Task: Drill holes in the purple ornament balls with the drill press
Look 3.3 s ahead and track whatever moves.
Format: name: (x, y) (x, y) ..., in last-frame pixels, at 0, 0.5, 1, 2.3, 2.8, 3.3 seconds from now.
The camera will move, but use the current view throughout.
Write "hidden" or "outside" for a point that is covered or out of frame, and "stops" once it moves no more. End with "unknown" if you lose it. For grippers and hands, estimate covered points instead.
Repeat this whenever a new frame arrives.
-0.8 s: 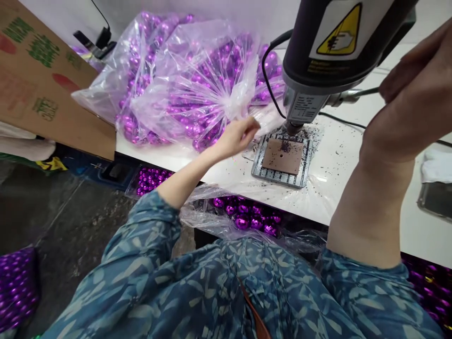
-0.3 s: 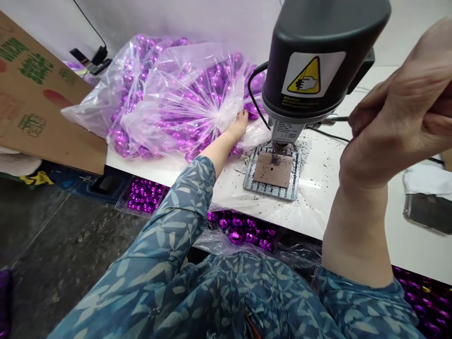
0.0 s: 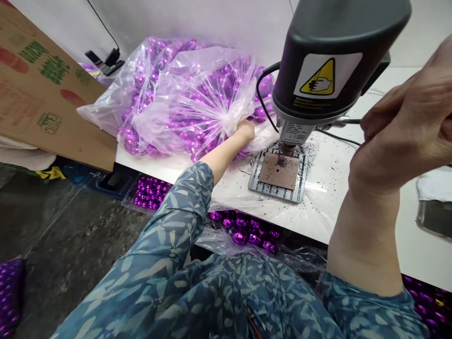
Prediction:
shiny purple ornament ball: hidden (251, 137) (258, 160) (278, 164) stops
metal drill press feed lever: (352, 121) (352, 124) (351, 126) (354, 130) (353, 129) (348, 135)

